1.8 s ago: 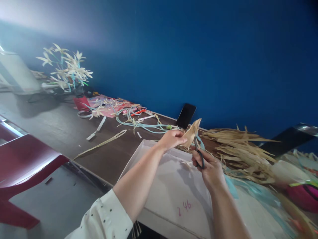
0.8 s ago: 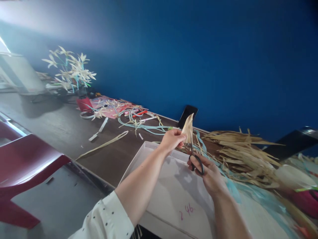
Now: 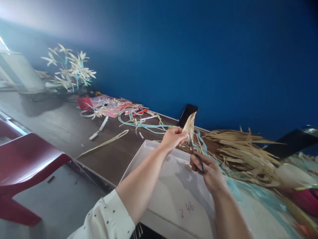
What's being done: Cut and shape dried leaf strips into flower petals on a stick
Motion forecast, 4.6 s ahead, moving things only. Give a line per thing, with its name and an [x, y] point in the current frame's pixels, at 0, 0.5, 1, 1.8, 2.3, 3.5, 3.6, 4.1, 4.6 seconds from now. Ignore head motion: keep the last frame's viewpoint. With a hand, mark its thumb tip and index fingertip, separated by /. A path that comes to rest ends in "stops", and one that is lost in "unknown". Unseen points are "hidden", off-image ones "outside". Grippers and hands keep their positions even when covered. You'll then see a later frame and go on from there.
tan dried leaf piece: [189, 127] [189, 127] [187, 127] [188, 129] [190, 130] [190, 133] [190, 133] [192, 135] [193, 136]

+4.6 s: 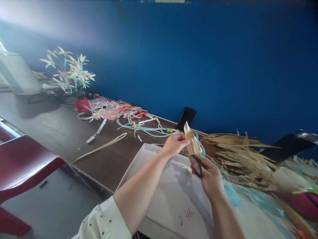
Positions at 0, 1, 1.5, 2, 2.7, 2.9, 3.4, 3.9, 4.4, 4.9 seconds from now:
black-handled scissors: [196, 158] [195, 158] [195, 158] [195, 158] [196, 159] [196, 159] [218, 156] [208, 155] [213, 155] [210, 155]
tan dried leaf piece: [191, 140] [191, 141] [191, 141] [191, 142] [191, 142] [191, 142] [192, 145] [197, 150] [199, 146] [194, 139]
left hand: [191, 139]/[188, 142] [190, 139]/[189, 141] [189, 140]/[188, 142] [190, 140]/[189, 141] [190, 140]/[189, 141] [190, 140]/[189, 141] [191, 142]/[189, 143] [196, 144]/[193, 151] [199, 149]/[195, 152] [194, 145]/[190, 148]
right hand: [191, 159]/[189, 157] [190, 160]/[190, 162] [190, 159]/[190, 163] [190, 160]/[190, 164] [191, 159]/[191, 165] [190, 159]/[191, 164] [208, 155]/[212, 149] [200, 158]/[202, 152] [203, 157]/[206, 152] [202, 155]/[202, 153]

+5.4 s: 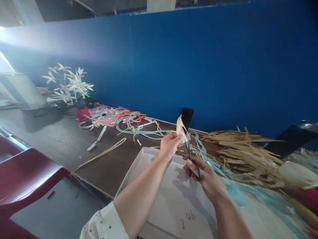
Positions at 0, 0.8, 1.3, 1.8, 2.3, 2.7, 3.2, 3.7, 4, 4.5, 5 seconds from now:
tan dried leaf piece: [181, 129] [182, 130] [182, 130] [182, 130] [182, 130] [182, 130] [186, 133] [186, 133] [186, 132] [189, 135] [188, 135]
left hand: [183, 135]/[181, 139] [184, 137]/[183, 140] [184, 137]/[183, 140] [185, 137]/[184, 141] [185, 137]/[183, 140] [185, 136]/[183, 141] [187, 139]/[186, 142] [187, 139]/[186, 142] [186, 139]/[186, 142] [189, 142]/[186, 145] [189, 142]/[186, 145]

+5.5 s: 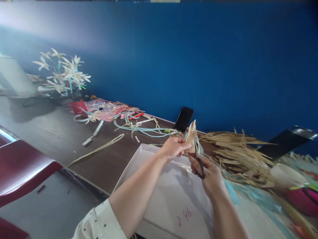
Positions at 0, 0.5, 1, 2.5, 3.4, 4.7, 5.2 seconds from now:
right hand: [191, 158]/[187, 155] [192, 158]/[188, 154] [192, 158]/[189, 154] [194, 157]/[194, 166] [194, 158]/[190, 154] stops

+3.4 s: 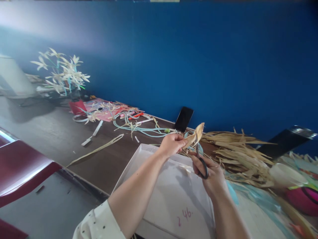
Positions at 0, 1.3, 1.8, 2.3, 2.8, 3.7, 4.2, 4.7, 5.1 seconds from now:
black-handled scissors: [199, 157] [201, 158] [201, 158] [197, 159] [191, 161] stops
tan dried leaf piece: [195, 137] [197, 137] [197, 137] [194, 134] [187, 128] [189, 129] [187, 129] stops
right hand: [193, 158]/[190, 154] [195, 157]/[191, 154] [195, 157]/[191, 154] [192, 158]/[188, 155] [186, 162]/[182, 156] stops

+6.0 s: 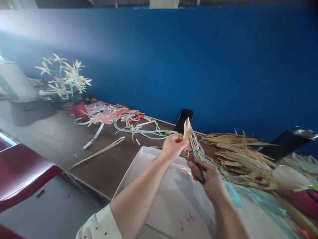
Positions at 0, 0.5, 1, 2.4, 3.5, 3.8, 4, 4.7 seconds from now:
black-handled scissors: [195, 163] [195, 163] [195, 163] [196, 162] [197, 161] [197, 161] [197, 160] [223, 158]
tan dried leaf piece: [188, 133] [189, 137] [189, 137] [191, 140] [192, 143] [192, 143] [192, 142] [200, 151]
left hand: [188, 140]/[185, 144] [187, 140]/[185, 143] [188, 139]/[186, 143] [188, 140]/[186, 143] [193, 143]/[189, 146] [192, 143]/[190, 146] [191, 142]/[189, 145] [198, 152]/[195, 154]
right hand: [189, 163]/[186, 158] [189, 163]/[185, 159] [189, 163]/[186, 158] [189, 162]/[186, 160] [191, 161]/[191, 169] [191, 161]/[189, 166] [192, 160]/[189, 161] [208, 157]/[212, 151]

